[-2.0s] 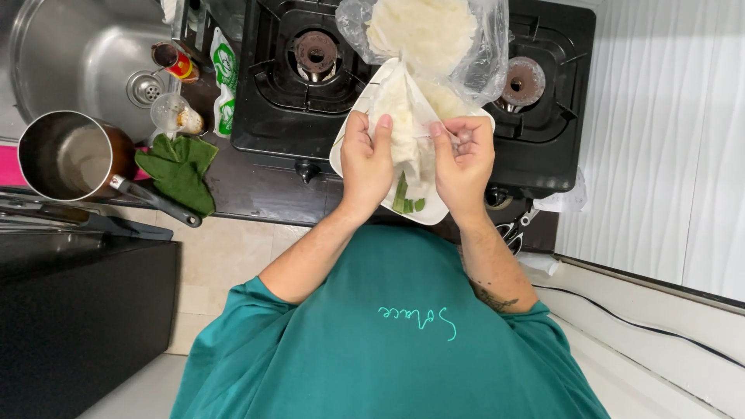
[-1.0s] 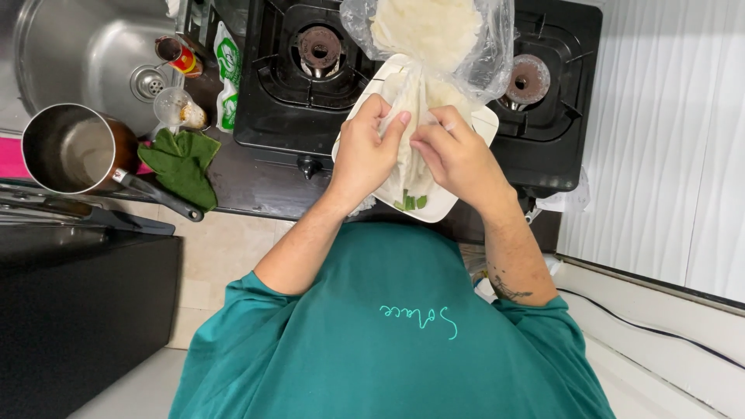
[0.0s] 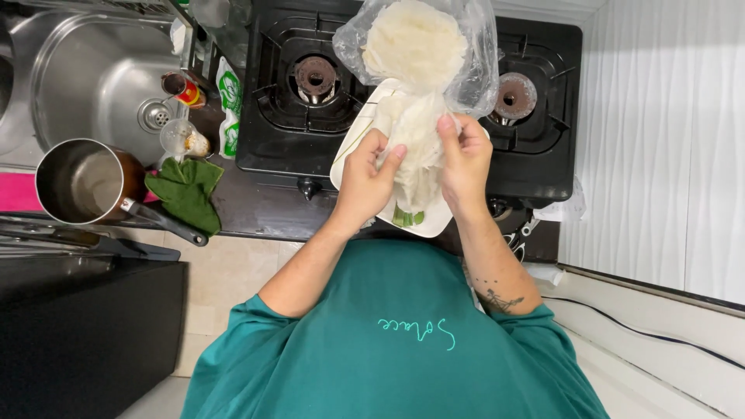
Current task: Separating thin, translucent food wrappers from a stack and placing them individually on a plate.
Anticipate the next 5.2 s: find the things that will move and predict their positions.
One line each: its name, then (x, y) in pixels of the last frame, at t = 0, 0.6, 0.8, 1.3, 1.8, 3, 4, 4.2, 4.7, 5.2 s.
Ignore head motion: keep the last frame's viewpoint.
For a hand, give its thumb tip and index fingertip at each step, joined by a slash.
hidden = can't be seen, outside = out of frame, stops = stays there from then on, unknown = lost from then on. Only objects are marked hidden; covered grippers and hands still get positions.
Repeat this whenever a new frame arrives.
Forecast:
bunch of thin white wrappers: (412, 145) (403, 131) (400, 132) (407, 150) (409, 149) (409, 156) (404, 143) (399, 143) (398, 136) (321, 123)
single translucent wrapper: (435, 134) (430, 146) (428, 150) (432, 146) (437, 141) (435, 152) (451, 135) (449, 149) (466, 143) (493, 107)
left hand: (402, 150)/(392, 158) (398, 146)/(411, 140) (405, 151)/(418, 149) (403, 150)/(407, 131) (400, 155)/(409, 143) (400, 157)/(408, 154) (393, 133)/(403, 131) (385, 132)/(394, 126) (373, 126)/(385, 123) (294, 111)/(305, 99)
right hand: (442, 117)/(438, 121) (419, 141)/(433, 121) (430, 129)/(437, 138) (432, 143)/(434, 151) (422, 131)/(427, 124) (424, 136)/(427, 134) (438, 126)/(453, 116) (448, 120)/(458, 109) (491, 119)/(488, 114) (507, 84)/(509, 76)

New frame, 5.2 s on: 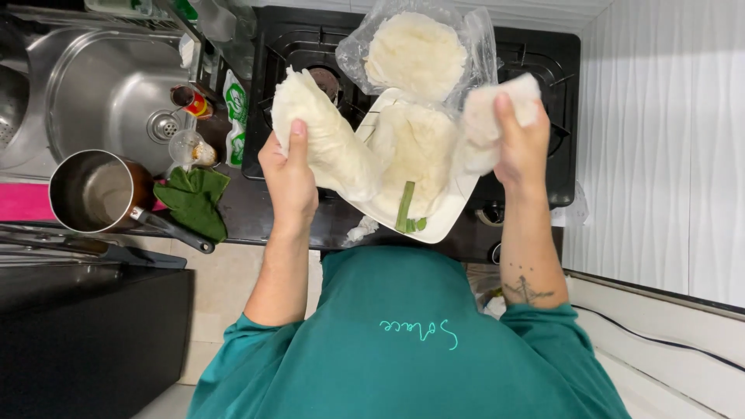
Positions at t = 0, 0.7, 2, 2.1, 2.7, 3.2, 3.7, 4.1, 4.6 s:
bunch of thin white wrappers: (324, 134) (313, 162) (416, 125) (414, 130) (378, 118) (404, 120) (418, 132) (425, 145) (424, 150)
single translucent wrapper: (491, 116) (416, 52) stops
left hand: (298, 122)/(309, 111) (281, 146)/(288, 130) (395, 129)/(403, 140) (395, 130)/(405, 140) (352, 121)/(365, 131) (409, 132)/(409, 126) (428, 144)/(424, 126) (420, 143)/(423, 132) (410, 146)/(413, 139)
right hand: (505, 93)/(507, 86) (451, 49)/(441, 24) (406, 165)/(434, 116) (405, 166)/(431, 119) (423, 179)/(413, 153) (418, 152)/(424, 150) (435, 146)/(428, 149) (441, 147)/(438, 154) (436, 142)/(440, 150)

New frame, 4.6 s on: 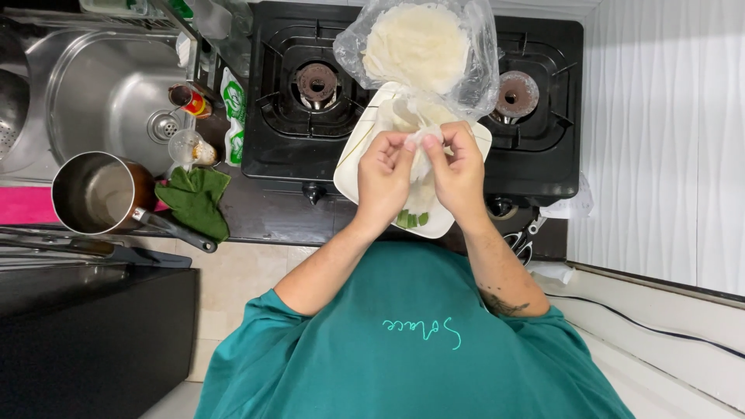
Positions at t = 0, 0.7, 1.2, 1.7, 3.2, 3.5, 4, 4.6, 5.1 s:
bunch of thin white wrappers: (420, 145) (409, 141) (419, 154) (416, 158) (421, 169) (415, 165) (419, 168) (421, 174) (425, 134)
left hand: (406, 142)/(408, 134) (382, 135)/(386, 127) (422, 171)/(424, 151) (405, 149)/(413, 143) (400, 149)/(414, 147) (406, 147)/(410, 141) (404, 147)/(415, 149) (422, 150)/(413, 142) (461, 186)/(457, 183)
right hand: (432, 137)/(436, 145) (444, 143)/(446, 156) (431, 133)/(440, 122) (441, 128)/(447, 131) (446, 130)/(449, 135) (432, 144)/(433, 149) (403, 154)/(424, 123) (435, 138)/(431, 140) (452, 136)/(449, 135)

